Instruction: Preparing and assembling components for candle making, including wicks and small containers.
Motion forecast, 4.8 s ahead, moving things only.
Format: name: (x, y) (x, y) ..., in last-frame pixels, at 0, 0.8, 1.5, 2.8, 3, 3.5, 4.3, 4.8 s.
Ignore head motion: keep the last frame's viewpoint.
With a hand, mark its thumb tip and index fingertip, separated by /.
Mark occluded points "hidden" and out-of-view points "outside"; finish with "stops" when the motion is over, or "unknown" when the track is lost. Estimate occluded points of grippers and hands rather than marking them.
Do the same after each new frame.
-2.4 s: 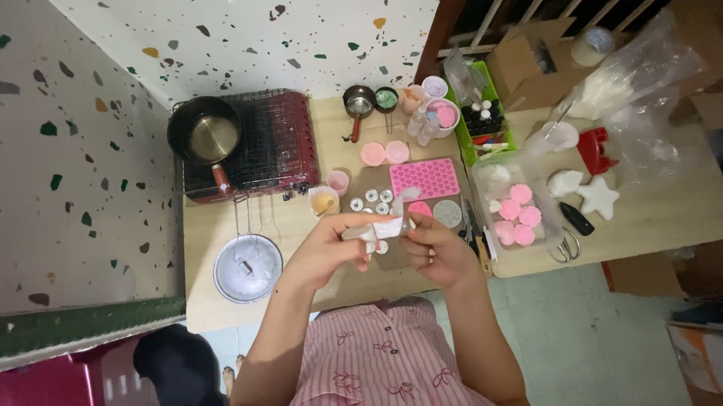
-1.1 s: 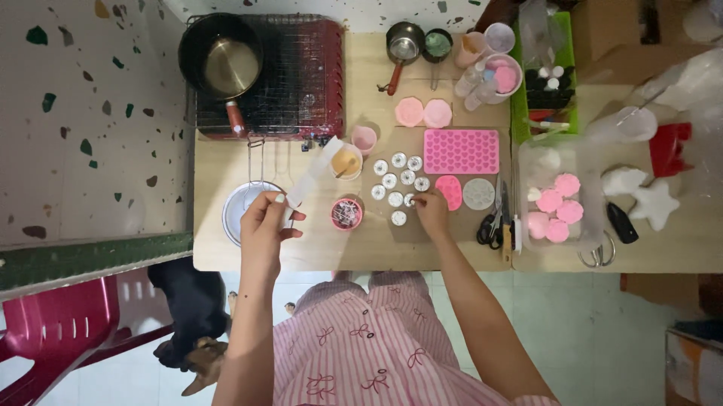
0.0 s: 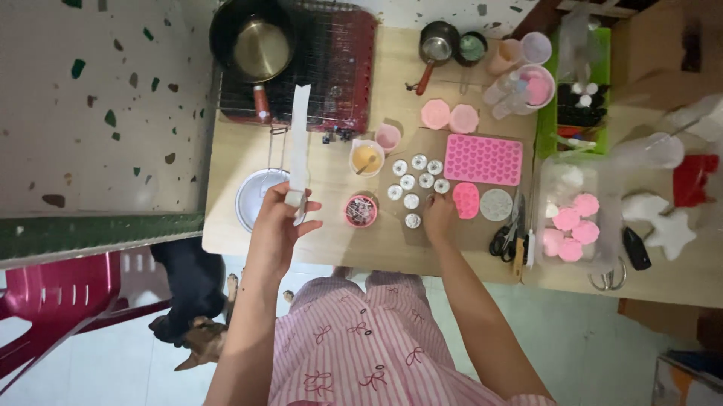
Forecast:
white roll of adhesive dots: (295, 201) (286, 199) (282, 205) (401, 217) (412, 219) (433, 255) (421, 248) (420, 254)
small metal wick tab: hidden hidden (362, 211) (423, 233) (435, 235) (453, 247) (464, 239) (456, 230)
left hand: (292, 208)/(298, 186) (287, 203)/(286, 192) (281, 208)/(282, 197) (414, 224)/(419, 218) (423, 229)/(431, 225) (431, 265)/(454, 220) (433, 265)/(437, 205) (435, 269)/(437, 210)
right hand: (429, 199)/(432, 196) (352, 220)/(349, 215) (366, 212)/(364, 209) (426, 242)/(430, 231) (441, 245)/(443, 233) (454, 256)/(455, 247) (465, 248)/(473, 240) (457, 240)/(469, 232)

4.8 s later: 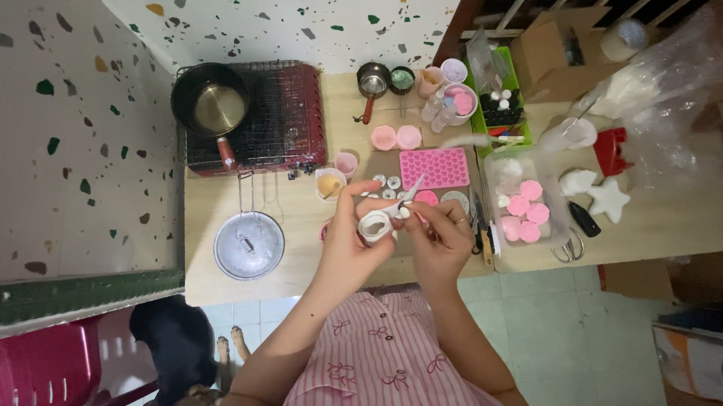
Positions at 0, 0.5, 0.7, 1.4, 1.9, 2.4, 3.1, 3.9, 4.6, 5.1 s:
white roll of adhesive dots: (374, 227) (369, 228) (363, 226) (363, 232) (346, 226) (279, 226) (265, 238) (258, 243) (236, 235) (243, 236)
small metal wick tab: (402, 205) (389, 204) (394, 204) (383, 209) (395, 216) (404, 216) (379, 217) (379, 213) hidden hidden
left hand: (389, 238)/(379, 186) (383, 237)/(372, 188) (378, 236)/(368, 180) (375, 245)/(365, 173) (359, 245)/(359, 172) (295, 223)/(294, 218) (275, 236)/(276, 230) (269, 241)/(270, 234) (233, 239)/(229, 226) (242, 240)/(239, 227)
right hand: (406, 214)/(412, 203) (395, 212)/(400, 204) (397, 211)/(398, 208) (389, 214)/(391, 210) (403, 216)/(398, 221) (404, 214)/(402, 212) (383, 220)/(383, 213) (381, 214)/(383, 210) (367, 211)/(369, 204) (381, 207)/(386, 206)

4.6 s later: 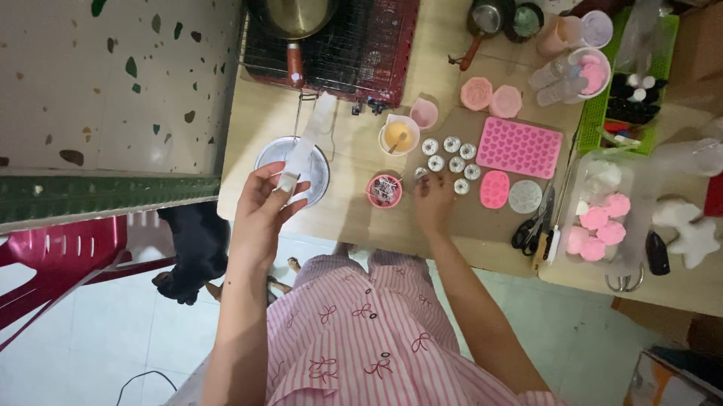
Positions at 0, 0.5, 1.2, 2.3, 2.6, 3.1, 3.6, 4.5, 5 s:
white roll of adhesive dots: (288, 182) (294, 183) (301, 180) (340, 164) (412, 165) (482, 205) (485, 232) (466, 227) (449, 232)
small metal wick tab: hidden hidden hidden (391, 185) (406, 222) (511, 246) (532, 237) (493, 217) (473, 220)
left hand: (284, 187)/(282, 167) (293, 189)/(291, 170) (298, 187)/(295, 169) (339, 169)/(329, 153) (401, 160)/(403, 137) (477, 206)/(482, 151) (486, 258)/(507, 168) (468, 246)/(478, 172) (457, 249)/(463, 171)
right hand: (424, 182)/(429, 176) (438, 180)/(444, 181) (378, 188)/(383, 187) (395, 192)/(396, 186) (407, 226)/(417, 215) (496, 246)/(503, 243) (535, 245)/(536, 236) (496, 227)/(509, 223) (485, 224)/(490, 222)

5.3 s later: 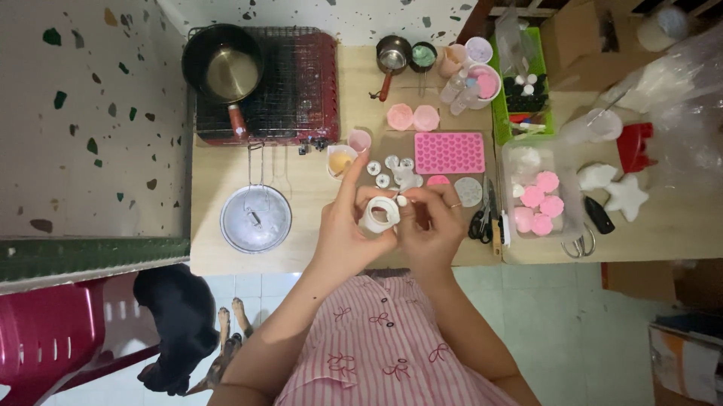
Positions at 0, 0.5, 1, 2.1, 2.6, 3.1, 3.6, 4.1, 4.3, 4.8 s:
white roll of adhesive dots: (381, 214) (372, 214) (360, 214) (357, 216) (358, 205) (317, 199) (295, 209) (287, 211) (287, 211) (321, 206)
small metal wick tab: (400, 194) (408, 192) (403, 201) (404, 199) (401, 199) (411, 197) (393, 224) (394, 222) stops
left hand: (390, 228)/(364, 150) (378, 236)/(354, 144) (365, 236)/(354, 152) (363, 242)/(358, 155) (365, 215)/(371, 170) (332, 206)/(328, 187) (316, 206)/(305, 198) (307, 207)/(297, 200) (306, 207)/(296, 198) (309, 199)/(321, 189)
right hand: (404, 199)/(408, 194) (410, 205)/(406, 194) (403, 204)/(404, 203) (412, 205)/(407, 200) (410, 201)/(395, 192) (413, 199)/(413, 196) (397, 224)/(399, 219) (396, 222)/(396, 217) (395, 221)/(396, 217) (400, 209)/(404, 206)

